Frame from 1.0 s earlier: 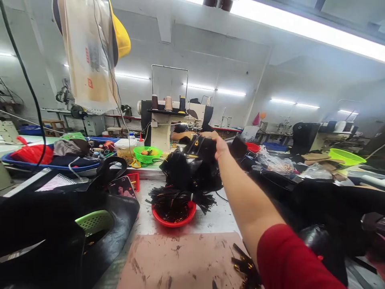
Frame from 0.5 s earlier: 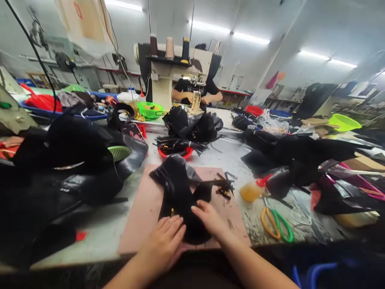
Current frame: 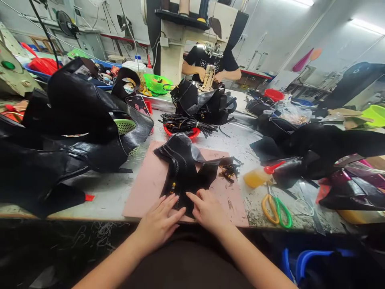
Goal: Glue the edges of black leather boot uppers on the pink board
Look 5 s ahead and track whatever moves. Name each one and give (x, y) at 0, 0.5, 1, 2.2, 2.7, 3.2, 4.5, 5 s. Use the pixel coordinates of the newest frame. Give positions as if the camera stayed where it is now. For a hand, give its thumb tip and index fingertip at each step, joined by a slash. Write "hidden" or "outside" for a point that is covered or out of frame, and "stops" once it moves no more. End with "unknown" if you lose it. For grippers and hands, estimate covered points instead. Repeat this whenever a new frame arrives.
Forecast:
black leather boot upper: (183, 177) (184, 176) (184, 176) (183, 176) (183, 176) (183, 176) (182, 152) (193, 205)
right hand: (198, 205)/(188, 195) (200, 204)/(188, 196) (202, 201)/(188, 196) (192, 192)/(195, 195) (192, 191)/(194, 193) (194, 191)/(195, 194) (223, 204)/(215, 197) (241, 190)/(232, 176)

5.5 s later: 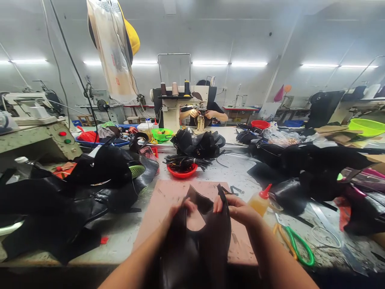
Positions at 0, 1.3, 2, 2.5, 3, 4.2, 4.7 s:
black leather boot upper: (196, 237) (185, 226) (186, 226) (188, 220) (186, 222) (196, 227) (192, 227)
gold zipper slider with black pull tab: hidden hidden hidden hidden hidden (204, 198) (220, 195)
left hand: (176, 206)/(190, 212) (193, 213)/(193, 215) (192, 212)/(195, 214) (192, 206)/(193, 210) (195, 209)/(195, 217) (208, 208)/(207, 217) (203, 205)/(204, 211)
right hand: (227, 210)/(219, 212) (193, 222)/(195, 224) (193, 221)/(194, 224) (228, 175)/(226, 176) (226, 177)/(229, 175) (207, 194)/(194, 191) (207, 202)/(194, 192)

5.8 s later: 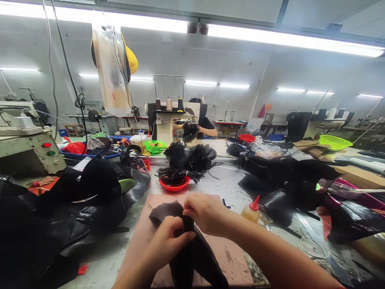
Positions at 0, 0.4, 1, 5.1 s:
black leather boot upper: (189, 247) (186, 249) (179, 262) hidden
gold zipper slider with black pull tab: (187, 220) (185, 233) hidden hidden
left hand: (196, 233)/(191, 241) (189, 223)/(188, 236) (169, 214)/(164, 231) unknown
right hand: (183, 210)/(185, 214) (201, 242)/(199, 236) (164, 230)/(161, 235) unknown

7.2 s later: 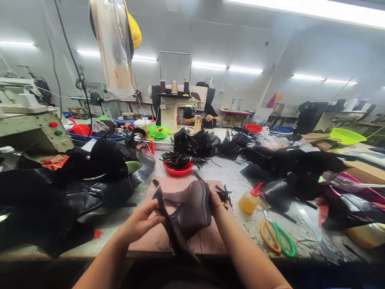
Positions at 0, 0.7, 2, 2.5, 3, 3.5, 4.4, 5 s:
black leather boot upper: (183, 213) (183, 233) stops
gold zipper slider with black pull tab: hidden hidden hidden (219, 197) (211, 189) (213, 184) (198, 186) (191, 196)
left hand: (165, 216)/(167, 212) (182, 220)/(182, 220) (192, 209)/(192, 209) (195, 208)/(196, 209) (198, 209)/(196, 214) (200, 213)/(200, 215) (202, 216)/(199, 218) (199, 214)/(194, 218)
right hand: (203, 183)/(194, 189) (189, 225)/(193, 221) (214, 195)/(212, 194) (217, 199)/(219, 202) (214, 190)/(216, 193) (208, 189)/(206, 186) (190, 194)/(193, 194) (184, 200)/(190, 198)

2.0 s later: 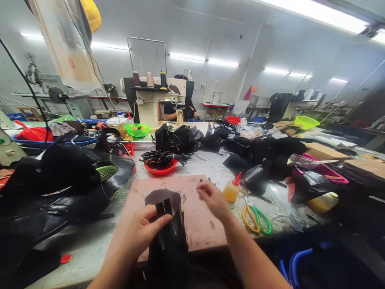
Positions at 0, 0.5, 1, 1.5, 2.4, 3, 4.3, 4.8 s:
black leather boot upper: (167, 237) (168, 240) (169, 238) (167, 242) (165, 247) stops
gold zipper slider with black pull tab: hidden (203, 193) (193, 188) (190, 185) (174, 190) (168, 202) (165, 212) (163, 220)
left hand: (171, 215)/(172, 214) (173, 214)/(176, 214) (177, 215)/(176, 219) (178, 219)/(180, 220) (180, 222)/(179, 223) (177, 221)/(174, 225) (160, 222)/(168, 213) (176, 228)/(173, 231)
right hand: (196, 194)/(195, 192) (201, 196)/(203, 199) (196, 188)/(199, 191) (185, 191)/(184, 187) (164, 202)/(170, 199) (160, 207)/(168, 204) (165, 205)/(166, 210) (166, 205)/(166, 209)

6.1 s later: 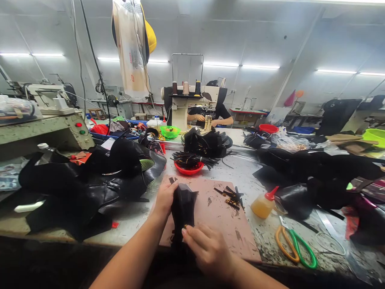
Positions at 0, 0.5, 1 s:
black leather boot upper: (183, 215) (195, 210) (203, 201)
left hand: (182, 181)/(183, 187) (182, 182)/(185, 186) (193, 206)/(190, 191)
right hand: (190, 238)/(181, 234) (215, 249)/(207, 247) (237, 212)/(233, 205)

